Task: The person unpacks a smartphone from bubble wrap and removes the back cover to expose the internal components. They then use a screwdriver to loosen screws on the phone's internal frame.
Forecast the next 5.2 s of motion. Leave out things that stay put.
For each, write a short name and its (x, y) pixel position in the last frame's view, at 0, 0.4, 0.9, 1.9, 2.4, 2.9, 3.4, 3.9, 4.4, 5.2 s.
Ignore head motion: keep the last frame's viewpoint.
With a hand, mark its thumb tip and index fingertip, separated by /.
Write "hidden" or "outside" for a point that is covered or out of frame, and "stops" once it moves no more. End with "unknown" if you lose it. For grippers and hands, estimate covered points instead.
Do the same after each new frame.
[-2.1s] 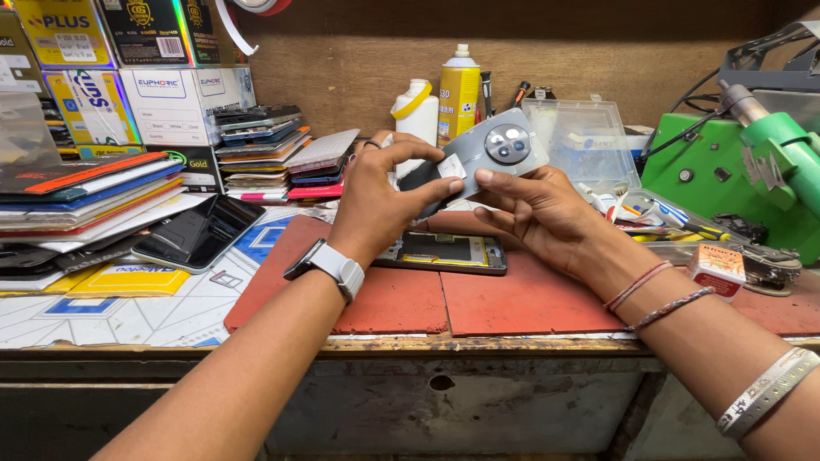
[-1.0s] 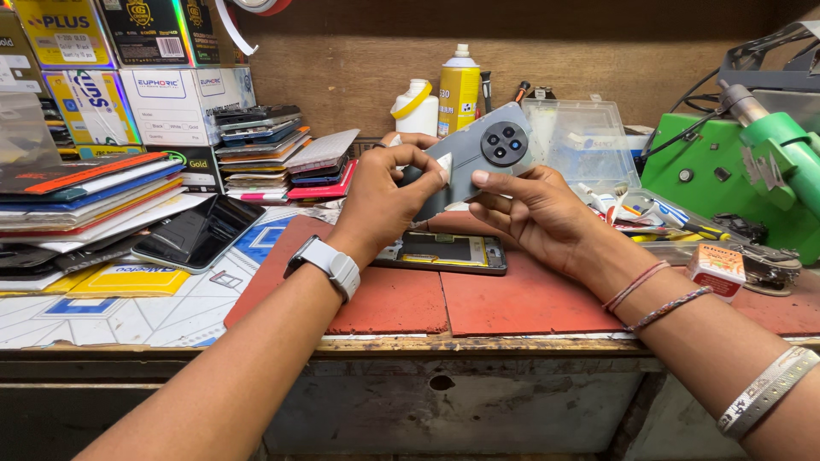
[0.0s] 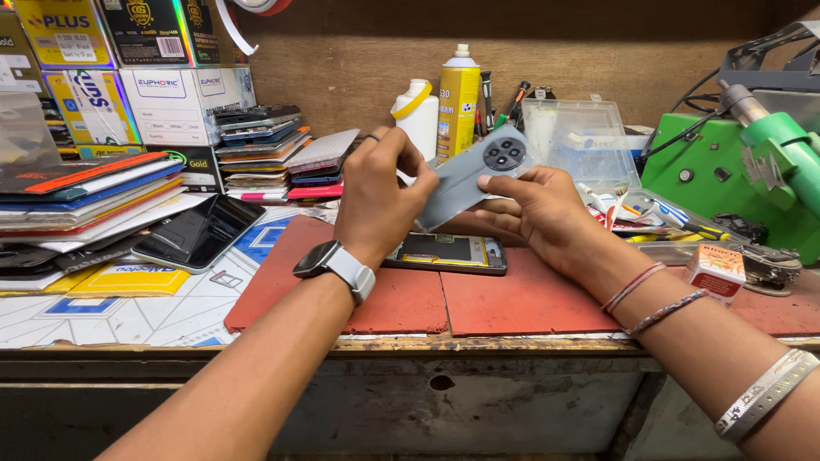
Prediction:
grey-blue phone back cover: (466, 178) (461, 182) (463, 177) (433, 182) (441, 178) (442, 179) (444, 180) (401, 177) stops
small white sticker label: (432, 165) hidden hidden (449, 193) (463, 187) (462, 187) (463, 189) (416, 189) stops
left hand: (425, 166)/(410, 168) (446, 190)/(429, 188) (443, 180)/(427, 185) (427, 178)/(421, 166) (430, 180)/(429, 164) (428, 179)/(428, 164) (430, 181)/(430, 164) (407, 177)/(390, 151) (411, 181)/(398, 149) (407, 187)/(394, 145)
right hand: (486, 180)/(486, 179) (473, 185)/(474, 186) (479, 179)/(482, 182) (466, 185)/(473, 200) (476, 186)/(476, 172) (472, 192)/(472, 177) (478, 186)/(479, 179) (522, 219)/(515, 211) (518, 225)/(511, 223) (505, 227)/(526, 229)

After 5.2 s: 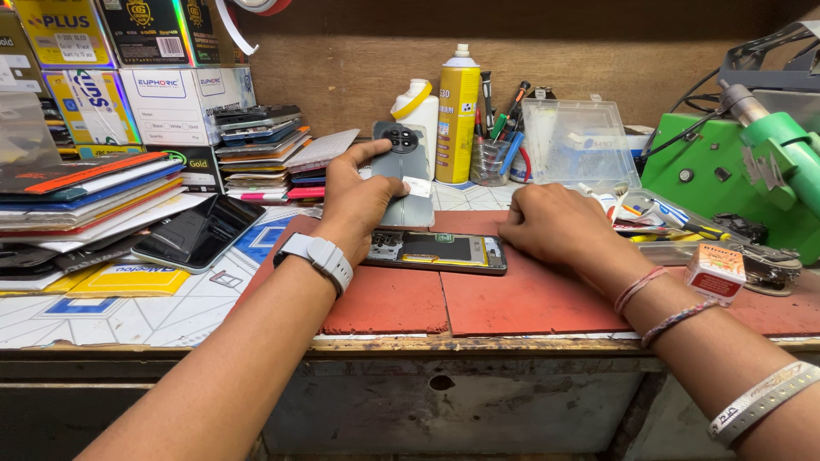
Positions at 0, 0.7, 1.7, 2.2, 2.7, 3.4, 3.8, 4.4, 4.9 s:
grey-blue phone back cover: (404, 175) (411, 179) (428, 176) (439, 176) (427, 162) (458, 175) stops
small white sticker label: (418, 187) (426, 193) (445, 192) (451, 198) (458, 172) (460, 183) stops
left hand: (406, 187)/(393, 144) (414, 193)/(407, 147) (433, 194)/(426, 142) (441, 200)/(439, 144) (417, 170)/(420, 133) (434, 188)/(450, 135) (438, 192)/(455, 136) (453, 191)/(457, 134) (452, 193)/(456, 133)
right hand: (504, 227)/(526, 229) (494, 180)/(483, 178) (476, 197)/(469, 195) (468, 198)/(469, 203) (479, 176)/(474, 182) (481, 181)/(484, 189) (480, 182)/(485, 193) stops

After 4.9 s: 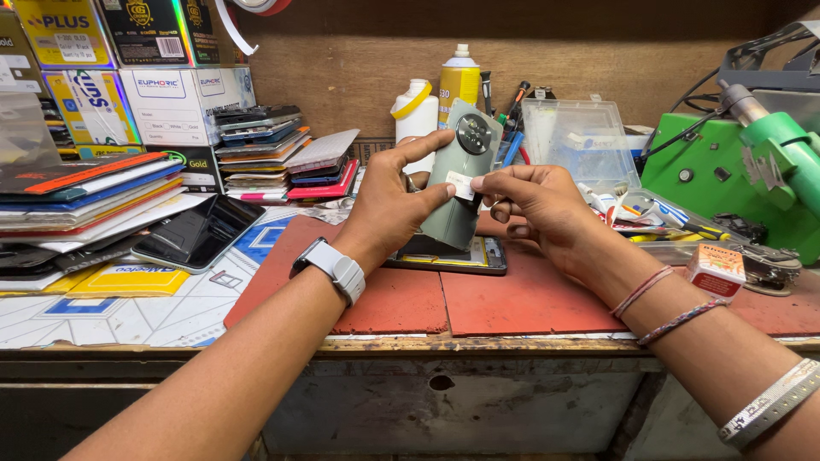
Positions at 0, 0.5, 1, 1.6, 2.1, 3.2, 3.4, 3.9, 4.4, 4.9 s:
grey-blue phone back cover: (461, 174) (461, 174) (462, 174) (454, 169) (452, 168) (437, 180) (434, 184) (438, 182) (444, 180) (451, 174)
small white sticker label: (461, 186) (461, 184) (462, 184) (447, 180) (451, 183) (437, 185) (433, 186) (439, 193) (445, 190) (450, 188)
left hand: (454, 193)/(458, 133) (455, 193)/(456, 132) (457, 192)/(456, 133) (434, 184)/(436, 131) (438, 190)/(415, 141) (424, 186)/(421, 159) (419, 189)/(393, 150) (427, 186)/(413, 142) (435, 189)/(428, 154) (441, 187)/(439, 154)
right hand: (478, 185)/(487, 195) (479, 183)/(486, 194) (479, 184)/(487, 196) (477, 189)/(484, 197) (468, 185)/(472, 188) (506, 160)/(512, 170) (505, 158)/(504, 164) (472, 189)/(472, 180) (468, 201)/(470, 192) (472, 195)/(472, 193)

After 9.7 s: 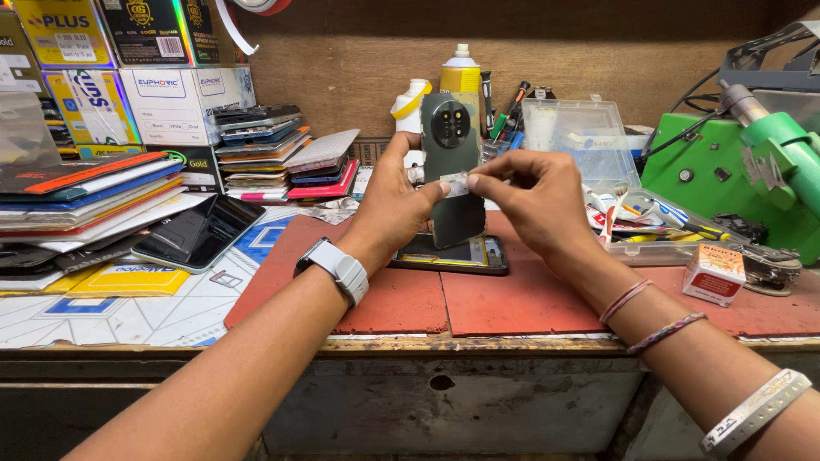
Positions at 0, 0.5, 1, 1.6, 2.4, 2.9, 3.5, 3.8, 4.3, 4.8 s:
grey-blue phone back cover: (454, 170) (455, 171) (430, 178) (455, 184) (457, 185) (454, 176) (452, 171) (453, 168) (450, 163) (469, 135)
small white sticker label: (455, 184) (456, 183) (431, 186) (454, 198) (455, 196) (452, 187) (450, 185) (451, 182) (448, 172) (468, 142)
left hand: (451, 186)/(438, 146) (450, 185)/(438, 146) (419, 187)/(403, 152) (455, 190)/(439, 157) (443, 187)/(438, 159) (440, 192)/(431, 150) (445, 194)/(430, 145) (440, 191)/(431, 139) (443, 184)/(432, 153) (441, 179)/(443, 162)
right hand: (472, 182)/(474, 179) (474, 185)/(474, 184) (505, 211)/(504, 206) (467, 192)/(474, 206) (470, 190)/(481, 205) (466, 197)/(466, 201) (465, 203)/(464, 194) (469, 199)/(469, 189) (463, 192)/(461, 183) (468, 186)/(461, 190)

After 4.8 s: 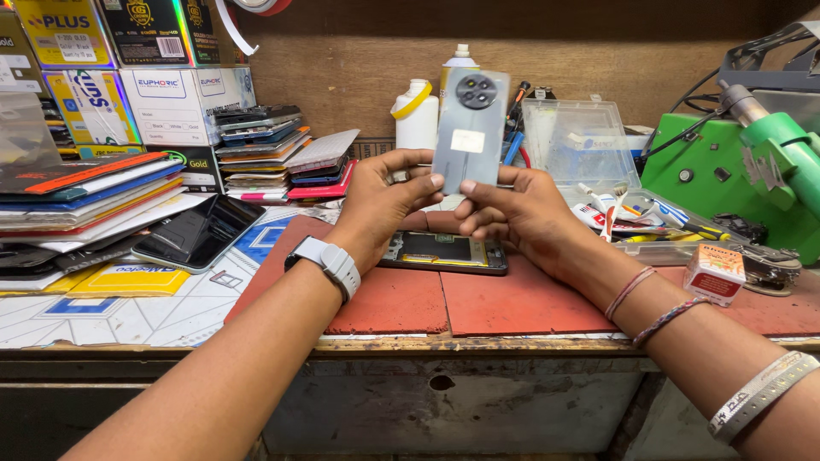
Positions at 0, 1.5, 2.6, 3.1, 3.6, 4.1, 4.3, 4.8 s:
grey-blue phone back cover: (469, 133) (455, 79) (456, 79) (450, 139) (442, 153) (454, 166) (455, 166) (445, 163)
small white sticker label: (468, 141) (453, 92) (455, 93) (449, 147) (445, 162) (454, 175) (454, 175) (444, 170)
left hand: (441, 177)/(442, 161) (418, 151)/(420, 142) (423, 141)/(429, 135) (435, 164)/(431, 176) (433, 158)/(431, 168) (444, 170)/(443, 175) (444, 169)/(444, 175) (432, 158)/(433, 170)
right hand: (468, 185)/(460, 189) (465, 146)/(464, 150) (472, 147)/(471, 149) (464, 156)/(465, 164) (463, 166)/(464, 175) (465, 163)/(464, 174) (467, 163)/(466, 174) (449, 175)/(440, 177)

